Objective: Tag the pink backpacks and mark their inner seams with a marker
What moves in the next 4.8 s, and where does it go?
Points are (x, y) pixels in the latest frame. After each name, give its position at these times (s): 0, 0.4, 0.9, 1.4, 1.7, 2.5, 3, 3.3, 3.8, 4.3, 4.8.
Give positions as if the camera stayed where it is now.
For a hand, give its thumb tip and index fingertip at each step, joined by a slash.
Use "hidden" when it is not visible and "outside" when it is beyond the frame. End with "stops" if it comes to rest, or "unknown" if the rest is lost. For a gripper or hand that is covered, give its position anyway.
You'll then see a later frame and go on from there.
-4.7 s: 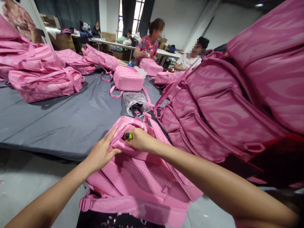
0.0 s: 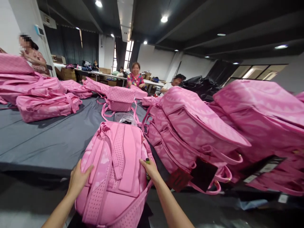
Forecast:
green marker with black end: (147, 161) (140, 159) (141, 163) (156, 162) (151, 159) (146, 159) (145, 159) (145, 157) (148, 160) (143, 162) (137, 172)
pink patterned backpack: (115, 171) (111, 167) (114, 169) (119, 163) (116, 161) (113, 158) (113, 160) (113, 161) (113, 166) (127, 179) (129, 177)
left hand: (91, 164)/(85, 160) (95, 161)/(93, 150) (134, 149)/(128, 146) (132, 157)/(130, 149) (130, 157)/(130, 153) (131, 154)/(129, 154) (132, 154)/(129, 154) (131, 154)/(129, 154) (126, 154)/(126, 152) (130, 159)/(131, 159) (123, 143)/(132, 129)
right hand: (141, 159)/(142, 160) (135, 158)/(138, 150) (139, 162)/(141, 158) (154, 156)/(150, 152) (141, 155)/(141, 155) (138, 155)/(138, 157) (137, 154)/(138, 156) (136, 154)/(137, 156) (140, 156)/(139, 155) (137, 157)/(133, 152) (131, 168)/(126, 161)

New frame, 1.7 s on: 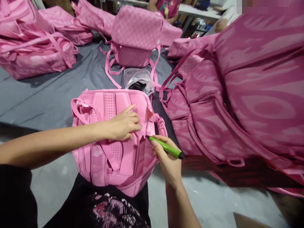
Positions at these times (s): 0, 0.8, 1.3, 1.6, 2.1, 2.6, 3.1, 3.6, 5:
green marker with black end: (166, 147) (158, 144) (156, 143) (157, 140) (161, 147) (152, 162) (139, 170) (147, 150) (143, 139)
pink patterned backpack: (115, 141) (111, 136) (112, 137) (112, 139) (109, 147) (123, 177) (128, 170) (131, 161) (130, 153)
left hand: (135, 137)/(135, 132) (136, 133)/(134, 132) (137, 133)/(134, 132) (137, 133)/(135, 132) (129, 133)/(129, 130) (132, 148)/(133, 147) (126, 119)/(142, 97) (133, 123)/(155, 105) (133, 115)/(144, 102)
right hand: (151, 140)/(152, 137) (146, 137)/(147, 137) (145, 135)/(146, 136) (144, 135)/(144, 136) (149, 140)/(148, 137) (144, 149)/(136, 145) (131, 160)/(124, 154) (141, 148)/(140, 138) (136, 135)/(137, 132)

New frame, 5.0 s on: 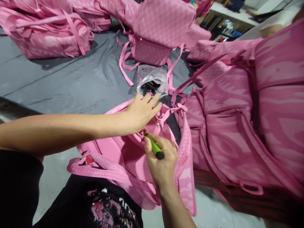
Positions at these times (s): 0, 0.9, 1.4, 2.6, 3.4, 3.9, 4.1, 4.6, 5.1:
green marker with black end: (154, 145) (156, 145) (147, 143) (144, 133) (145, 132) (146, 132) (145, 133) (164, 100) hidden
pink patterned backpack: (135, 155) (137, 157) (144, 165) (142, 157) (142, 157) (142, 157) (141, 157) (136, 143) (147, 124)
left hand: (145, 115)/(160, 104) (142, 120)/(161, 104) (130, 116)/(162, 101) (132, 116)/(156, 102) (133, 115)/(157, 101) (134, 115)/(157, 101) (133, 114)/(156, 101) (120, 126)/(154, 105) (124, 118)/(155, 101)
right hand: (146, 139)/(147, 135) (149, 140)/(149, 136) (140, 136)/(141, 131) (140, 129)/(140, 125) (138, 128)/(138, 123) (139, 127)/(139, 123) (139, 129)/(138, 125) (166, 101)/(161, 98) (150, 101)/(148, 98)

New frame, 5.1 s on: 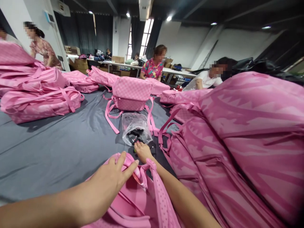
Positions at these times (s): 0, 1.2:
pink patterned backpack: (131, 199) outside
left hand: (104, 192)/(136, 162) outside/(99, 176)
right hand: (137, 149)/(135, 146) (156, 219)/(143, 204)

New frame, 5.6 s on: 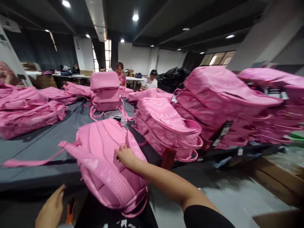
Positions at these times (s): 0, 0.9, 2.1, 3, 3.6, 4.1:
green marker with black end: (117, 158) (135, 158) (132, 141) (133, 140) (131, 140) hidden
pink patterned backpack: (109, 161) (111, 161) (107, 154) (107, 154) (108, 155) (120, 152)
left hand: (71, 187)/(74, 174) (128, 139)/(122, 138) (121, 144)/(119, 142) (120, 142)/(119, 142) (117, 141)/(116, 138) (126, 143)/(124, 142)
right hand: (118, 159)/(115, 153) (133, 155)/(133, 153) (125, 140)/(126, 141) stops

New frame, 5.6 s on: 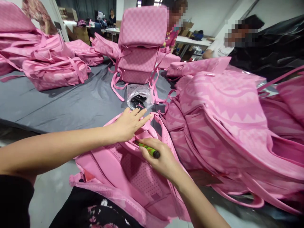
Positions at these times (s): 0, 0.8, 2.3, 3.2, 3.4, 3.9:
green marker with black end: (149, 149) (157, 146) (148, 143) (148, 143) (141, 138) (141, 137)
pink patterned backpack: (131, 174) (133, 162) (141, 163) (143, 163) (144, 161) (143, 159)
left hand: (136, 132)/(152, 116) (140, 129)/(148, 114) (132, 125)/(146, 112) (128, 124)/(146, 110) (128, 124)/(145, 110) (130, 123)/(143, 110)
right hand: (143, 149)/(138, 144) (151, 144)/(145, 137) (143, 139)/(141, 135) (143, 139)/(141, 133) (139, 137)/(136, 131) (137, 135)/(135, 130)

